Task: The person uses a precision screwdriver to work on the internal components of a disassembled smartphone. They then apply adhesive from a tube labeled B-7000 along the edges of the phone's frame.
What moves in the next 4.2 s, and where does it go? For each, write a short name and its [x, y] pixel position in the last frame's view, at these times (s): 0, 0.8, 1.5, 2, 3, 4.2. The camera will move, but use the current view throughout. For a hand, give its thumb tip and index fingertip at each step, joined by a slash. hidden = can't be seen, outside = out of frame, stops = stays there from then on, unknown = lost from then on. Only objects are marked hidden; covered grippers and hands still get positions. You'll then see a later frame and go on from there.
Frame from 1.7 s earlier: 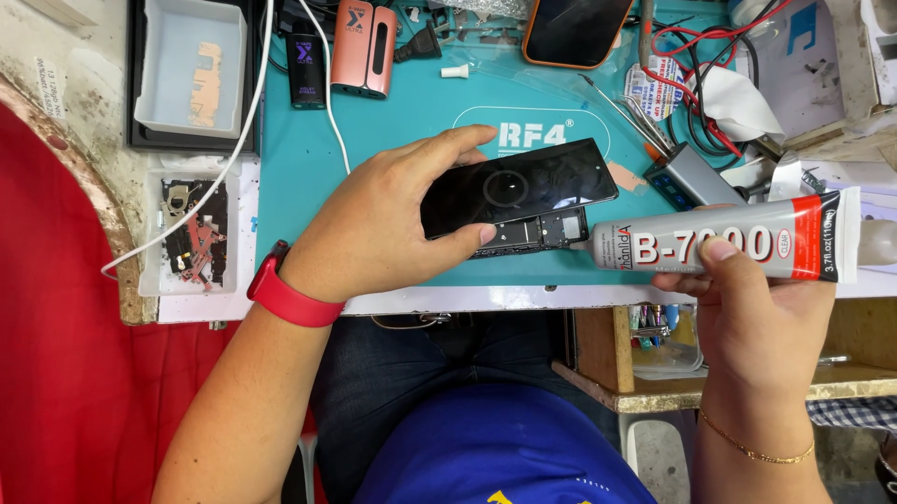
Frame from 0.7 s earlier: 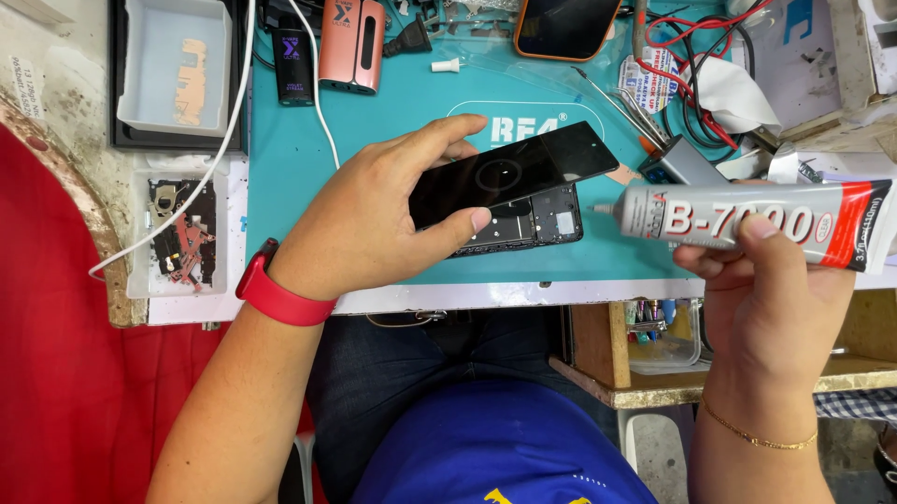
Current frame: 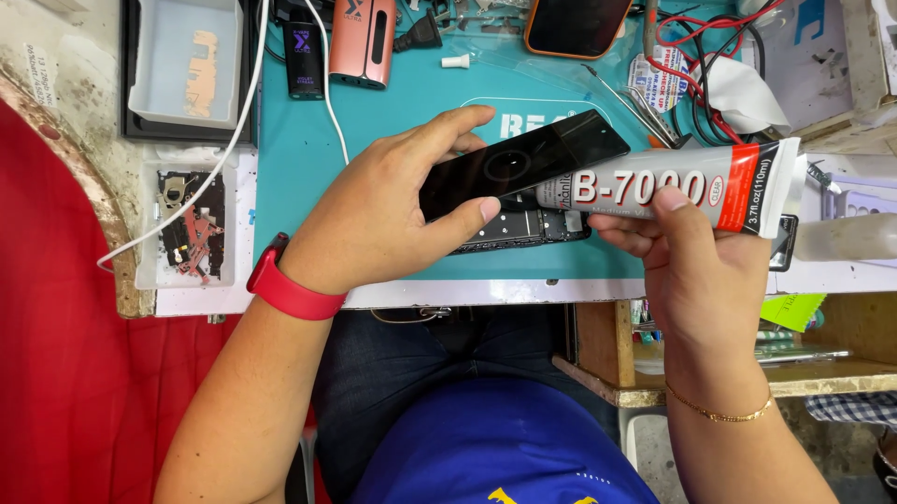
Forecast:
B-7000 adhesive tube: [662, 188] [687, 185] [695, 179] [703, 176] [573, 271] [535, 250]
left hand: [491, 207]/[491, 113] [491, 207]/[492, 114] [490, 207]/[494, 114] [490, 207]/[491, 112] [516, 183]/[507, 123] [511, 177]/[507, 116]
right hand: [664, 192]/[646, 183] [686, 188]/[665, 188] [694, 184]/[681, 173] [705, 181]/[691, 180] [577, 297]/[587, 237] [533, 264]/[551, 216]

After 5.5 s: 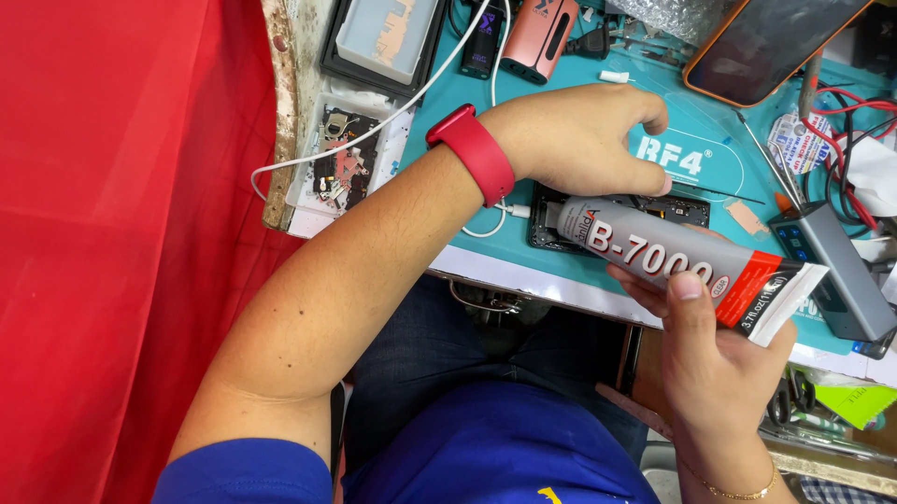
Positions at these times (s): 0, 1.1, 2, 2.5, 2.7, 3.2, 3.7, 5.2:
B-7000 adhesive tube: [681, 259] [715, 259] [787, 286] [768, 284] [737, 289] [689, 282] [709, 276] [805, 245]
right hand: [688, 274]/[737, 215] [716, 265]/[746, 220] [790, 304]/[844, 255] [775, 304]/[848, 261] [733, 308]/[769, 270] [673, 296]/[704, 257] [697, 283]/[733, 243] [816, 243]/[837, 219]

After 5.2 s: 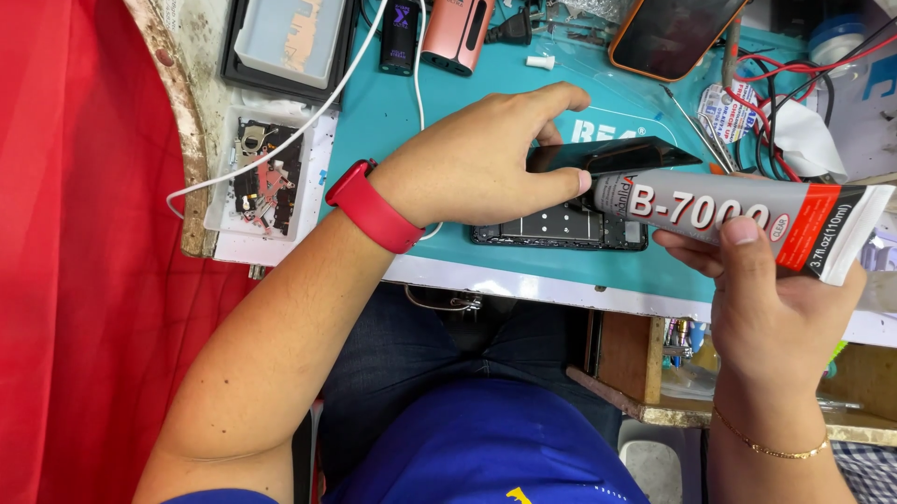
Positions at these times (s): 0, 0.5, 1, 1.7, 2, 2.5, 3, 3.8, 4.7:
black phone screen panel: [596, 157] [585, 186] [571, 210] [573, 210] [572, 210] [572, 211] [560, 215] stops
B-7000 adhesive tube: [734, 217] [872, 274] [862, 298] [861, 299] [864, 299] [868, 305] [790, 333] [463, 349] [593, 356]
small white tube cap: [540, 62] [540, 62] [540, 62] [540, 62] [540, 62] [540, 62] [540, 62] [532, 66] [705, 320]
left hand: [581, 181]/[581, 113] [568, 218]/[604, 119] [557, 244]/[598, 152] [562, 250]/[596, 155] [566, 253]/[591, 189] [562, 235]/[591, 199] [652, 408]/[692, 278] [500, 367]/[480, 319] [626, 378]/[602, 306]
right hand: [742, 215]/[762, 188] outside outside outside outside outside [833, 341]/[802, 297] [548, 78]/[551, 69] [714, 326]/[697, 316]

